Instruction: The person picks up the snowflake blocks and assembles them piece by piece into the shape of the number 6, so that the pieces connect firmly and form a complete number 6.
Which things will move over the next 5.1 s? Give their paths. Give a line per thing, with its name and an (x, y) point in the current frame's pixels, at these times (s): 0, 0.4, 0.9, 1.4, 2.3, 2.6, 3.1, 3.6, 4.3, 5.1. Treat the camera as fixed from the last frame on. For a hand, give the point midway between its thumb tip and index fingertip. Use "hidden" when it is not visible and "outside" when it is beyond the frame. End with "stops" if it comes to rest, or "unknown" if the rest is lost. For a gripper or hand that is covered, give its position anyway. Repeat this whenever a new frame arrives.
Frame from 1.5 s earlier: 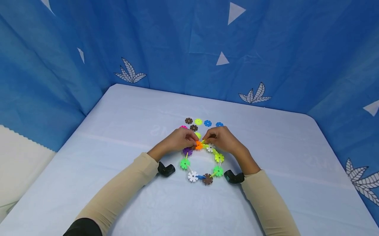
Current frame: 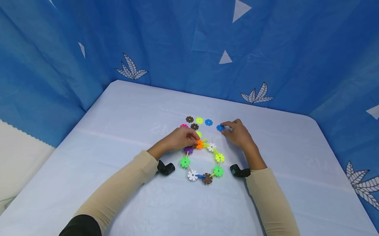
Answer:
blue snowflake block: (220, 128) (220, 131) (214, 136) (210, 139) (207, 140) (207, 139) (206, 141) (206, 141) (206, 141) (204, 143)
yellow snowflake block: (199, 134) (199, 134) (199, 134) (199, 134) (199, 134) (199, 134) (199, 134) (199, 134) (213, 138) (208, 139)
right hand: (222, 128) (221, 132) (216, 135) (212, 137) (208, 139) (208, 134) (201, 134) (201, 134) (215, 137) (209, 139)

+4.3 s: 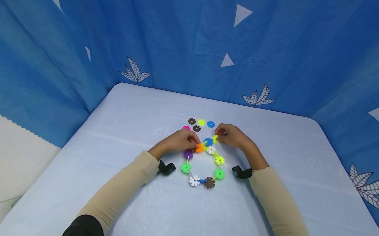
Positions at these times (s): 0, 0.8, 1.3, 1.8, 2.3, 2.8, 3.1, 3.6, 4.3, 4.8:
blue snowflake block: (211, 124) (211, 124) (211, 124) (211, 124) (211, 124) (211, 127) (213, 133) (214, 137) stops
right hand: (217, 138) (212, 140) (210, 141) (210, 142) (211, 134) (211, 127) (215, 132) (216, 135) (212, 136) (213, 130)

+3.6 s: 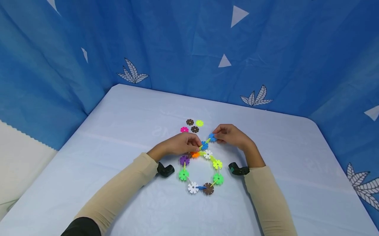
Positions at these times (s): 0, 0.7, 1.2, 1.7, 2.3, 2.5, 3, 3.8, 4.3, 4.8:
yellow snowflake block: (200, 149) (201, 149) (201, 148) (201, 148) (200, 148) (200, 148) (201, 148) (201, 151) (197, 153) (194, 155)
blue snowflake block: (204, 146) (204, 146) (205, 145) (205, 145) (204, 145) (204, 145) (204, 146) (204, 146) (200, 148) (196, 151)
yellow snowflake block: (208, 141) (206, 141) (207, 141) (207, 141) (207, 141) (207, 141) (208, 141) (207, 141) (202, 143) (198, 144)
blue snowflake block: (212, 138) (209, 138) (211, 138) (211, 138) (211, 138) (211, 138) (211, 138) (209, 138) (204, 139) (200, 140)
yellow snowflake block: (200, 123) (200, 123) (200, 123) (200, 123) (214, 129) (218, 134) (218, 136) (215, 135) (210, 136) (205, 138)
left hand: (200, 150) (200, 150) (200, 149) (200, 149) (200, 149) (200, 149) (200, 150) (201, 151) (198, 143) (196, 143)
right hand: (214, 136) (210, 136) (211, 130) (201, 123) (217, 130) (220, 135) (221, 138) (217, 136) (212, 137) (208, 139)

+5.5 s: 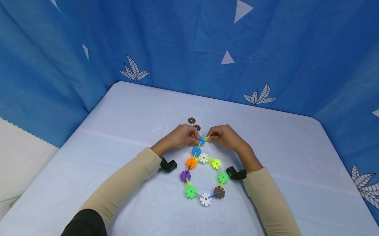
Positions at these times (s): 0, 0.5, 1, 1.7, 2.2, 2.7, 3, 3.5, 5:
pink snowflake block: hidden hidden hidden hidden (206, 129) (222, 135) (218, 136) (215, 135) (212, 136)
left hand: (198, 143) (196, 141) (195, 150) (194, 148) (194, 148) (194, 139) (197, 138) stops
right hand: (207, 140) (207, 141) (211, 135) (188, 136) (204, 131) (222, 134) (220, 134) (216, 133) (212, 134)

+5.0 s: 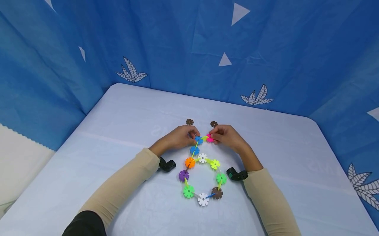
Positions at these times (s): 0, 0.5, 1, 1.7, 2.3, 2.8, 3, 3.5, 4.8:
brown snowflake block: (214, 123) (214, 123) (216, 129) (218, 137) (216, 139) (211, 140) stops
right hand: (210, 136) (219, 124) (218, 130) (221, 139) (220, 142) (215, 142) (214, 142) stops

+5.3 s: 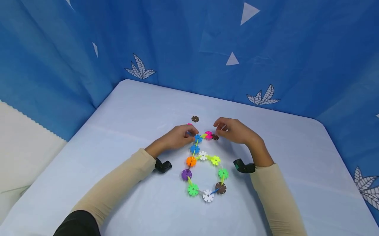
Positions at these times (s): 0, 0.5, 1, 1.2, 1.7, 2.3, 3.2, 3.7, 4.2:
pink snowflake block: (189, 125) (189, 124) (211, 127) (221, 132) (223, 139) (221, 140) (219, 138) stops
right hand: (214, 131) (186, 127) (211, 128) (223, 131) (225, 138) (223, 139) (220, 137) (219, 137) (218, 128)

